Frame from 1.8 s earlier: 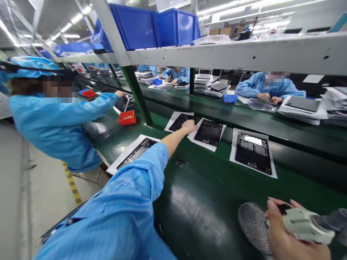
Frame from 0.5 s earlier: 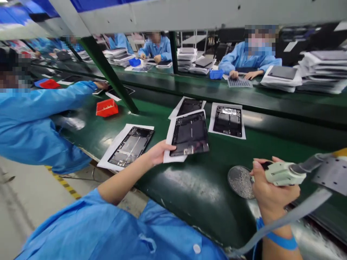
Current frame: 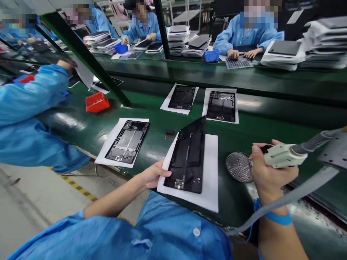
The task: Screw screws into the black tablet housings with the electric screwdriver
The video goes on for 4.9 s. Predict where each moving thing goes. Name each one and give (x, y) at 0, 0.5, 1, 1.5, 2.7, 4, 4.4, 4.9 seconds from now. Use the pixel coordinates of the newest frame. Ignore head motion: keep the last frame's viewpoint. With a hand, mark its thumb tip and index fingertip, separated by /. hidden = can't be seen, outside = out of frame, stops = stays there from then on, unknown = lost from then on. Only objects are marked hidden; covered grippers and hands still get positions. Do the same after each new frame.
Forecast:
white electric screwdriver: (280, 155) (279, 155) (277, 154) (276, 155) (289, 144) (295, 147) (308, 136) (256, 127)
black tablet housing on white sheet: (188, 157) (197, 169) stops
small black wired component: hidden hidden hidden (170, 129) (215, 144) (216, 146) hidden hidden
left hand: (172, 178)/(179, 169) (174, 146)/(173, 142) (170, 133)/(172, 130) (170, 130)/(169, 130) (216, 145)/(214, 147) (220, 151)/(219, 147) (221, 145)/(219, 147) (223, 146)/(222, 145)

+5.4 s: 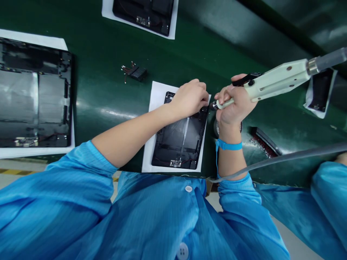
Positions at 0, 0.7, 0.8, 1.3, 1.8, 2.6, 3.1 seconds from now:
white electric screwdriver: (275, 81) (265, 85) (268, 87) (305, 105) (299, 107) (269, 81) (253, 87)
right hand: (232, 81)/(234, 83) (224, 86)/(227, 88) (230, 87)/(233, 87) (260, 103)/(266, 99) (257, 104)/(263, 101) (229, 80)/(230, 83) (214, 93)/(221, 87)

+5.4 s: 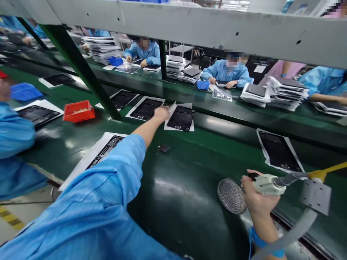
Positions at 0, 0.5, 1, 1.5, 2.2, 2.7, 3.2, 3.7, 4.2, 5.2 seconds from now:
white electric screwdriver: hidden (259, 187) (255, 182) (249, 177) (257, 177) (256, 178) (258, 177) (262, 179) (268, 178) (275, 180)
black tablet housing on white sheet: (146, 109) (151, 112) (157, 115) (189, 148) (188, 201) stops
small black wired component: hidden hidden hidden hidden hidden (161, 150) (200, 171) (206, 174) (206, 170) hidden

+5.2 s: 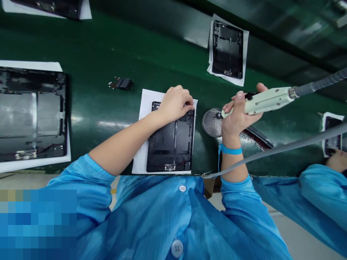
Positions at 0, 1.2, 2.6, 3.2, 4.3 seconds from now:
white electric screwdriver: (266, 101) (237, 84) (264, 93) (241, 88) (258, 91)
left hand: (193, 107)/(192, 107) (193, 106)/(192, 108) (192, 106)/(191, 107) (192, 105)/(192, 108) (173, 113)/(172, 113)
right hand: (240, 95)/(255, 86) (209, 84)/(229, 67) (240, 86)/(252, 83) (212, 83)/(225, 74) (229, 82)/(242, 80)

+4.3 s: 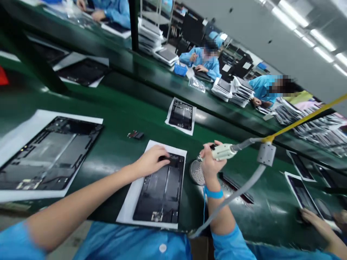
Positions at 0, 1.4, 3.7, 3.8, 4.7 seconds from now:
white electric screwdriver: (223, 152) (225, 164) (226, 159) stops
black tablet housing on white sheet: (160, 188) (144, 97) (146, 103) stops
left hand: (170, 160)/(169, 161) (132, 98)/(130, 91) (141, 154)/(141, 150) (137, 143)/(138, 139) (180, 156)/(181, 156)
right hand: (206, 145)/(214, 144) (212, 156)/(216, 153) (212, 154)/(217, 151) unknown

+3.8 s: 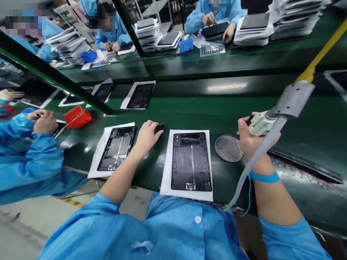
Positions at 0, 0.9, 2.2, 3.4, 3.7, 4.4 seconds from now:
white electric screwdriver: (260, 123) (258, 122) (250, 124) (255, 124) (264, 121) (260, 119)
left hand: (160, 132)/(160, 129) (201, 134)/(201, 135) (199, 131)/(201, 132) (202, 135)/(201, 137) stops

